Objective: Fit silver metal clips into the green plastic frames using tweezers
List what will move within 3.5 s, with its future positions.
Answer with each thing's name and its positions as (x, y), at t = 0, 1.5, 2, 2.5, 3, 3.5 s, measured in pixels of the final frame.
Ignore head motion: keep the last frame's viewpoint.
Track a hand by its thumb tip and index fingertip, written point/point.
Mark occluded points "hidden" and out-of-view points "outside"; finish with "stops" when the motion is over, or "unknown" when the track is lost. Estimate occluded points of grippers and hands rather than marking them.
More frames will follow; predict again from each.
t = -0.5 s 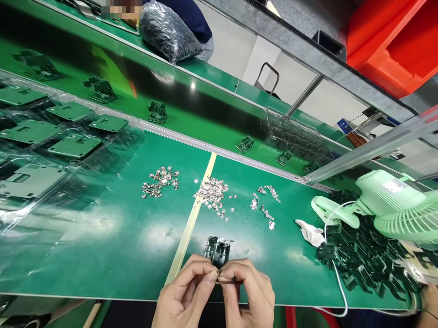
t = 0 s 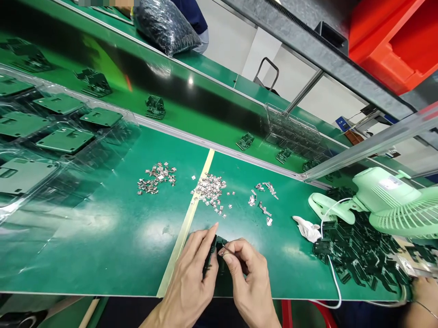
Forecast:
dark green plastic frame: (218, 256) (220, 266) (225, 276) (217, 302) stops
thin metal tweezers: (230, 252) (235, 256) (242, 263) (226, 303) (223, 306) (221, 305)
left hand: (212, 252)/(220, 224) (213, 258)/(230, 235) (216, 279)/(235, 242) (203, 296)/(227, 296) (208, 295)/(217, 304) (207, 296)/(216, 301)
right hand: (229, 254)/(225, 260) (228, 252)/(227, 260) (234, 257)/(234, 267) (228, 311)/(213, 317) (224, 309)/(208, 307) (228, 313)/(212, 315)

